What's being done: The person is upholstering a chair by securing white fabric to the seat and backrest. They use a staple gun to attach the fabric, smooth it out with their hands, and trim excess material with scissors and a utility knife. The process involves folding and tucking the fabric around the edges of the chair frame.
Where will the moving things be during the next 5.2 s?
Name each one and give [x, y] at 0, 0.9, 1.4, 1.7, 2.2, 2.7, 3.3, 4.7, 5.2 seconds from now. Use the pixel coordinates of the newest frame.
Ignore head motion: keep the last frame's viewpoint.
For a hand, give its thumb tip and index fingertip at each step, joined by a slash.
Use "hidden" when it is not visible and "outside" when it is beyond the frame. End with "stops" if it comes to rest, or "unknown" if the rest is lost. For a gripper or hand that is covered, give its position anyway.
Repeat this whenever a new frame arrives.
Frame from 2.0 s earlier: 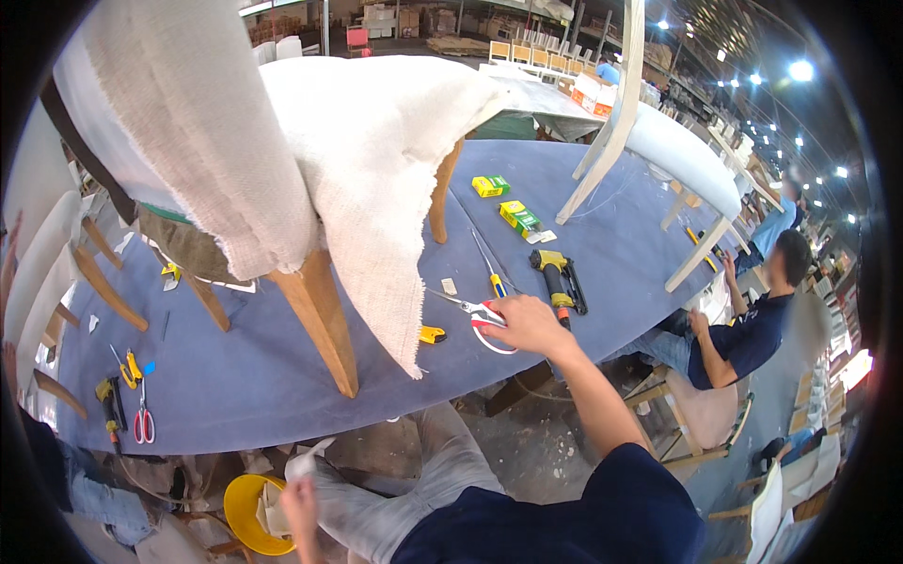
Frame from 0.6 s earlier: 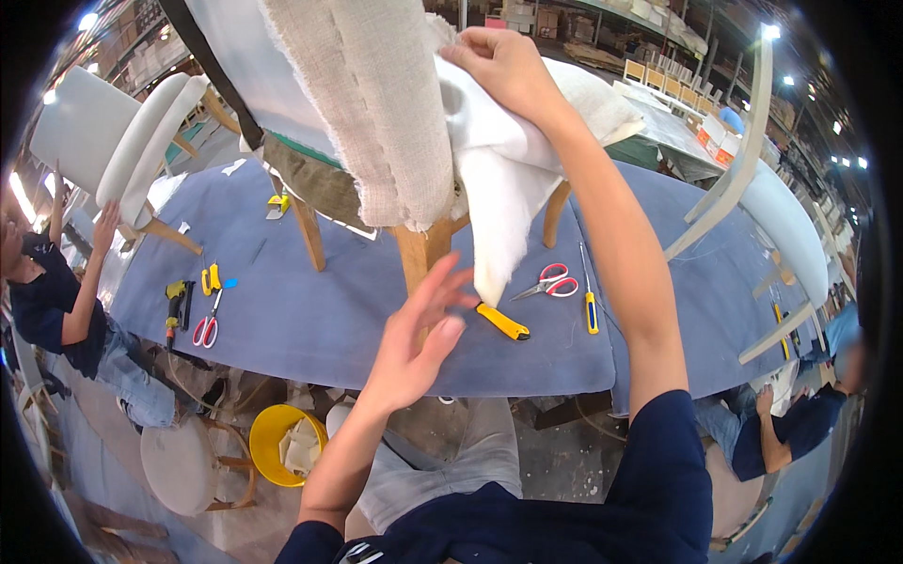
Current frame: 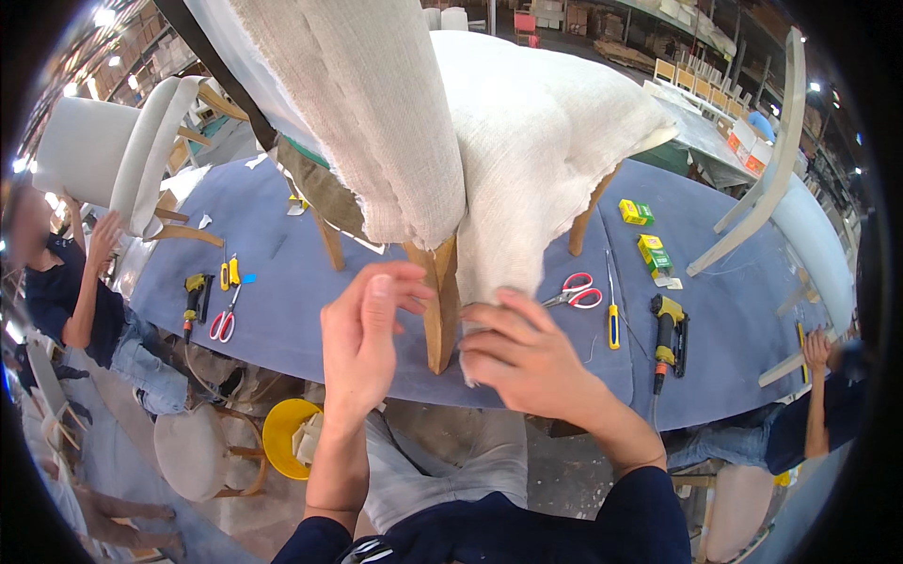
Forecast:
white seat fabric: [529, 148] [505, 162] [503, 153] [498, 150] [497, 151] [499, 149] [490, 167] [470, 228] [504, 149]
left hand: [409, 282]/[421, 270] [426, 289]/[422, 273] [413, 272]/[422, 254] [452, 258]/[446, 241] [493, 255]/[447, 260] [481, 258]/[444, 277] [439, 281]/[418, 310] [420, 311]/[414, 317] [434, 300]/[414, 329]
right hand: [490, 373]/[482, 370] [530, 259]/[474, 245] [495, 276]/[448, 263] [481, 297]/[453, 271] [469, 312]/[434, 305] [443, 316]/[413, 321] [500, 356]/[495, 350] [434, 115]/[430, 127] [442, 147]/[430, 124]

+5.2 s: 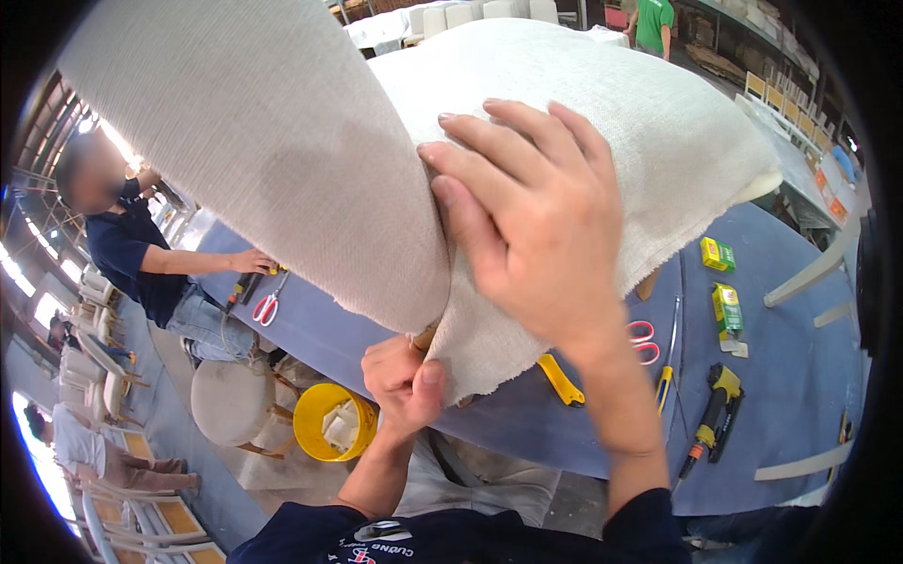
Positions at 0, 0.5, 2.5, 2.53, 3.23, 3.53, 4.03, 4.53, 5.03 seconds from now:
yellow-and-black pneumatic staple gun: [717, 409] hidden [520, 402] [523, 399] [480, 399] [489, 382] [521, 394] [458, 396] [506, 349]
white seat fabric: [578, 169] [557, 181] [555, 196] [555, 198] [551, 177] [553, 171] [544, 190] [547, 169] [532, 191]
left hand: [443, 358]/[425, 374] [456, 342]/[426, 367] [446, 320]/[428, 351] [446, 321]/[428, 352] [440, 292]/[436, 325] [438, 294]/[436, 328] [443, 307]/[437, 341] [436, 276]/[435, 315] [433, 283]/[435, 318]
right hand: [458, 189]/[447, 154] [494, 313]/[473, 152] [487, 426]/[494, 391] [487, 427]/[493, 392] [473, 392]/[481, 369] [473, 384]/[479, 368] [475, 407]/[469, 373] [472, 369]/[482, 355] [471, 369]/[478, 356]

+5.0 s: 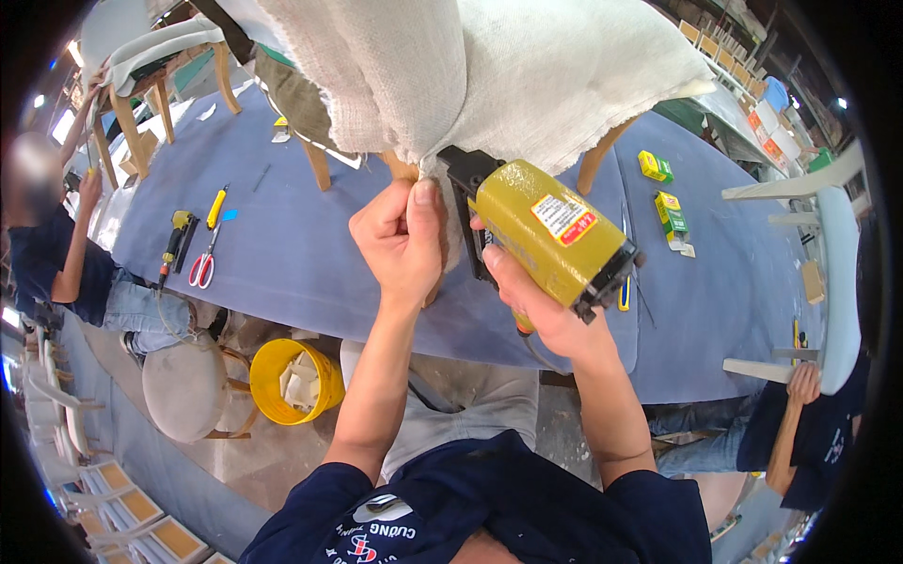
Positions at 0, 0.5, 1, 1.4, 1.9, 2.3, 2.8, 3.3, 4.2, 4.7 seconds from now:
yellow-and-black pneumatic staple gun: [539, 230] [556, 265] [679, 314] stops
upholstered chair with wooden legs: [451, 78] [451, 78] [462, 38] [454, 9] [296, 88] [310, 91] [339, 86] [357, 74] [393, 87] [411, 106]
white seat fabric: [557, 70] [570, 64] [439, 56] [439, 56] [439, 56] [439, 56] [439, 56] [443, 59] [515, 100] [515, 100]
long yellow-handled screwdriver: [625, 288] [625, 288] [625, 288] [625, 288] [625, 288] [625, 288] [625, 288] [625, 288] [625, 288] [629, 262]
left hand: [424, 181]/[425, 223] [419, 161]/[407, 182] [487, 114]/[337, 60] [462, 87]/[344, 41] [218, 175]/[162, 133] [292, 213]/[247, 138] [358, 129]/[260, 90] [407, 171]/[341, 95] [297, 114]/[293, 122] [312, 154]/[301, 136]
right hand: [482, 268]/[484, 255] [492, 269]/[498, 255] [648, 303]/[667, 296] [650, 141]/[658, 132] [649, 127]/[627, 113] [673, 152]/[652, 137] [679, 149]/[660, 134] [669, 126]/[651, 107] [635, 321]/[632, 319] [620, 267]/[633, 272]

